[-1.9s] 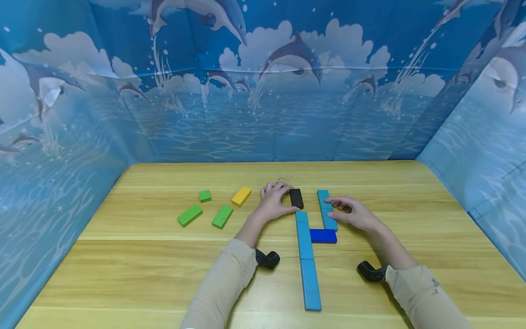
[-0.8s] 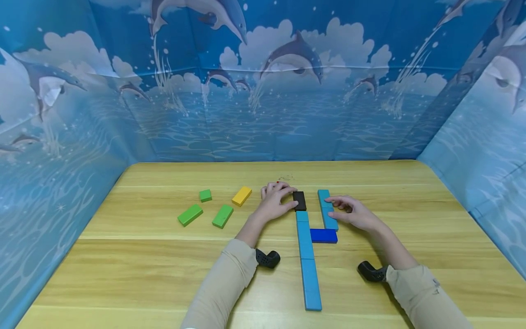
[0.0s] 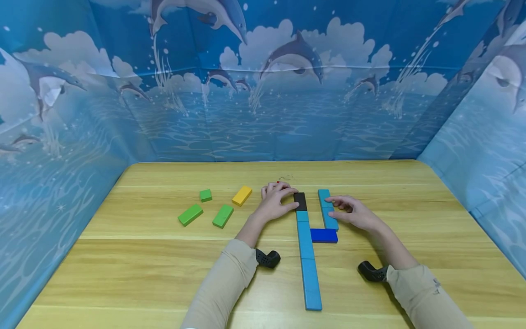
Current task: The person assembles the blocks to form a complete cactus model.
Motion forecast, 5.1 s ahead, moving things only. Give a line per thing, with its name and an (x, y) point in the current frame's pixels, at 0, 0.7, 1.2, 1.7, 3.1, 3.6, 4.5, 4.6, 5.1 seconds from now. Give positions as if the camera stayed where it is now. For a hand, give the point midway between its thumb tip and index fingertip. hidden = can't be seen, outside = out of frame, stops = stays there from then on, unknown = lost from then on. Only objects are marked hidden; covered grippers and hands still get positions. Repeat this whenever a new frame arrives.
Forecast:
yellow rectangular block: (242, 196) (242, 196) (242, 196) (242, 196) (259, 182) (279, 177) (292, 179) stops
left hand: (307, 197) (299, 188) (268, 185) (247, 191) (267, 184) (286, 178) (300, 179) stops

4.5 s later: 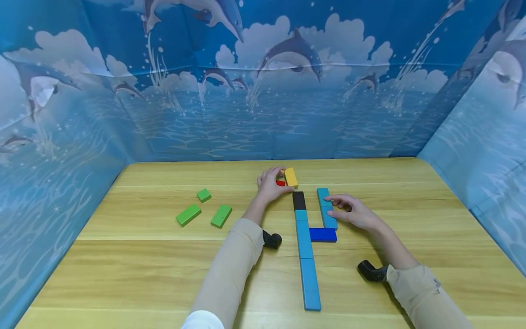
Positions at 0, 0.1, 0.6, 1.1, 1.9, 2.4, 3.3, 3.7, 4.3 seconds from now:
left hand: (299, 178) (299, 178) (300, 179) (300, 177) (301, 178) (302, 179) (296, 174) (286, 181) (286, 185)

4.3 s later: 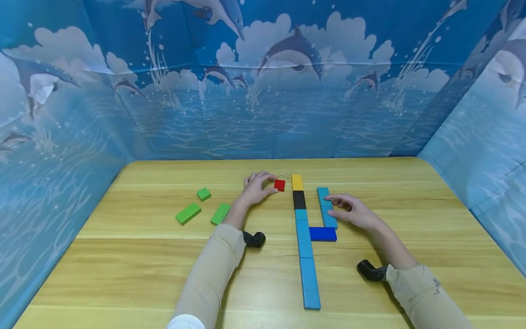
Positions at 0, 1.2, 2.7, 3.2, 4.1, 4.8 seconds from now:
small red block: (279, 185) (285, 172) (293, 171) stops
left hand: (286, 184) (293, 172) (304, 173) (305, 173) (305, 174) (298, 170)

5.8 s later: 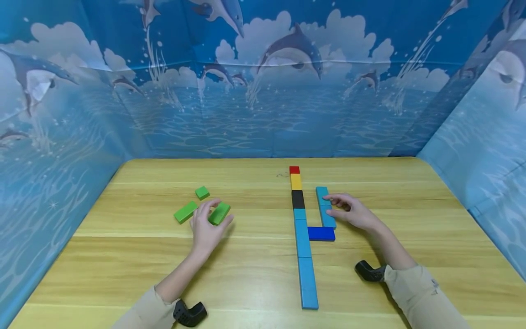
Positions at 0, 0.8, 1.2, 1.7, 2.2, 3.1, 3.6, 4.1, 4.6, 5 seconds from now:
green rectangular block: (219, 214) (219, 213) (221, 213) (261, 203) (279, 208) stops
left hand: (235, 209) (227, 220) (227, 217) (264, 205) (281, 208) (285, 209) (285, 208) (257, 197) (202, 205) (193, 213)

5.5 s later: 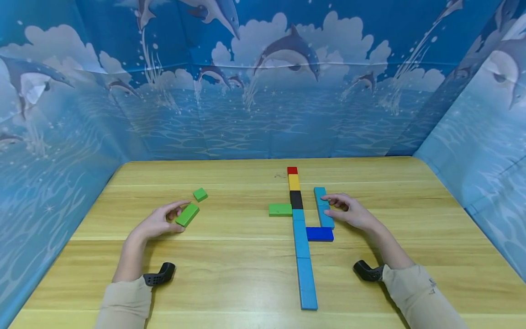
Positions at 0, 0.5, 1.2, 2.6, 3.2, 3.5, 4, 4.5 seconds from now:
green rectangular block: (187, 215) (189, 215) (200, 215) (271, 191) stops
left hand: (196, 216) (198, 216) (208, 214) (278, 191) stops

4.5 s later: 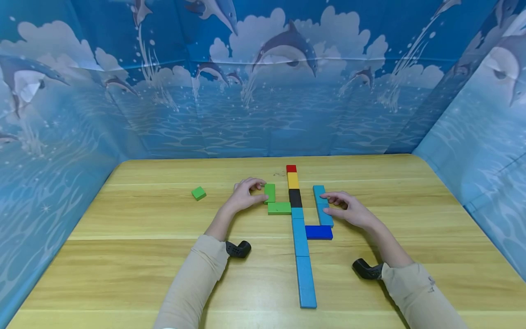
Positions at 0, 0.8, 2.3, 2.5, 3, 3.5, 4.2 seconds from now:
small green block: (199, 193) (199, 193) (199, 193) (199, 193) (224, 181) (250, 176) (265, 176)
left hand: (275, 190) (263, 184) (205, 195) (205, 195) (230, 181) (256, 176) (272, 175)

